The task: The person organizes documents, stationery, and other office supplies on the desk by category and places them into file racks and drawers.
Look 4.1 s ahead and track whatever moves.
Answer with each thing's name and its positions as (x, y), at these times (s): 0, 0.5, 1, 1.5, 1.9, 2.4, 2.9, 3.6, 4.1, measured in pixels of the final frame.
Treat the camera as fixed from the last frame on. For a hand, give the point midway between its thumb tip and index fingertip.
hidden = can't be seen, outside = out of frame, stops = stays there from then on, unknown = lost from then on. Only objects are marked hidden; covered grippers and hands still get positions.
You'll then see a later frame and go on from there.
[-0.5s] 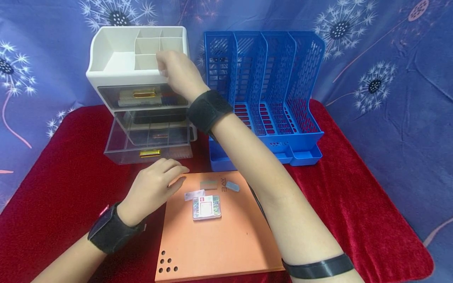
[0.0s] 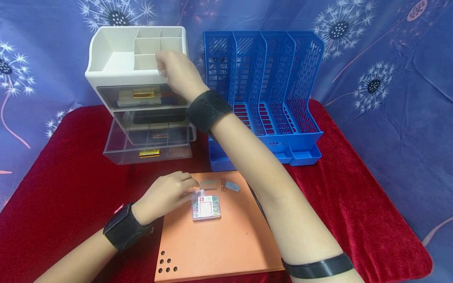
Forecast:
pink and white eraser: (197, 194) (197, 193) (197, 193) (196, 193) (191, 190) (180, 175) (155, 145) (148, 130) (151, 135)
left hand: (199, 193) (197, 196) (198, 197) (198, 196) (194, 193) (179, 180) (154, 150) (146, 133) (149, 137)

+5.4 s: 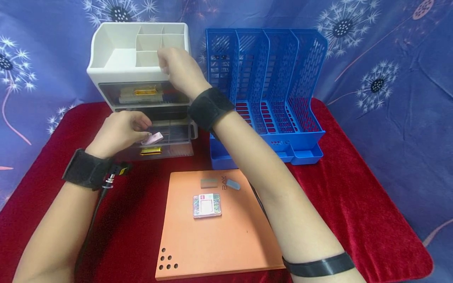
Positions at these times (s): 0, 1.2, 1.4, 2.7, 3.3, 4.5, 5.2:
green and orange eraser: (209, 182) (209, 182) (209, 182) (210, 182) (207, 180) (176, 143) (174, 132)
left hand: (151, 131) (210, 174) (215, 181) (214, 185) (209, 182) (175, 144) (172, 132)

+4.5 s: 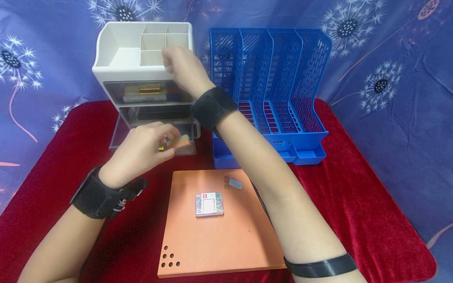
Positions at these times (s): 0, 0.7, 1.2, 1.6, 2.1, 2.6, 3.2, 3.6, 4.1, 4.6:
green and orange eraser: (180, 142) (178, 131) (179, 130) (179, 132) stops
left hand: (179, 143) (176, 131) (177, 130) (177, 133) (178, 134) (177, 135) (177, 134) (177, 128) (195, 129) (215, 152)

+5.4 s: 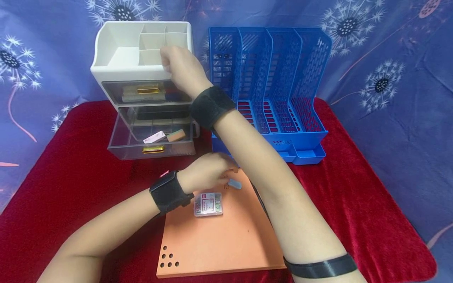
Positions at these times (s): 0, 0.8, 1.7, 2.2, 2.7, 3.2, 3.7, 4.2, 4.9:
light blue eraser: (234, 184) (234, 184) (236, 184) (234, 183) (225, 180) (207, 177) (186, 171) (163, 169) (141, 165)
left hand: (236, 177) (243, 185) (240, 183) (239, 180) (227, 183) (210, 181) (188, 176) (164, 172) (142, 170)

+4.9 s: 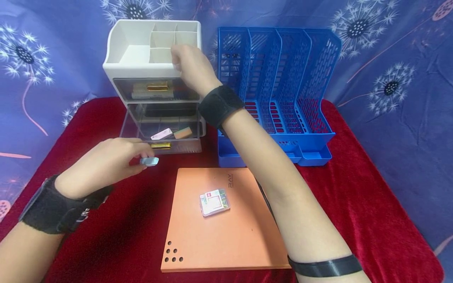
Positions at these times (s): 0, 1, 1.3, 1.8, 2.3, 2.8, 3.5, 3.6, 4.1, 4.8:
light blue eraser: (149, 161) (149, 126) (153, 126) (156, 125) stops
left hand: (150, 166) (145, 130) (150, 130) (153, 127) (155, 128) (156, 131) (154, 124) (153, 123) (159, 130) (164, 147)

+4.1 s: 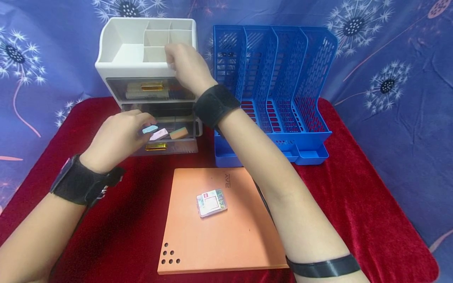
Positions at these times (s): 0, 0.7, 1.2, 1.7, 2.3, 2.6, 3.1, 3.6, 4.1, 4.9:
clear plastic drawer with gold handle: (156, 136) (156, 136) (156, 136) (156, 136) (156, 136) (156, 136) (155, 133) (156, 130) (157, 124) (159, 117)
left hand: (153, 130) (159, 148) (159, 150) (159, 148) (159, 146) (158, 146) (157, 141) (158, 137) (159, 128) (161, 118)

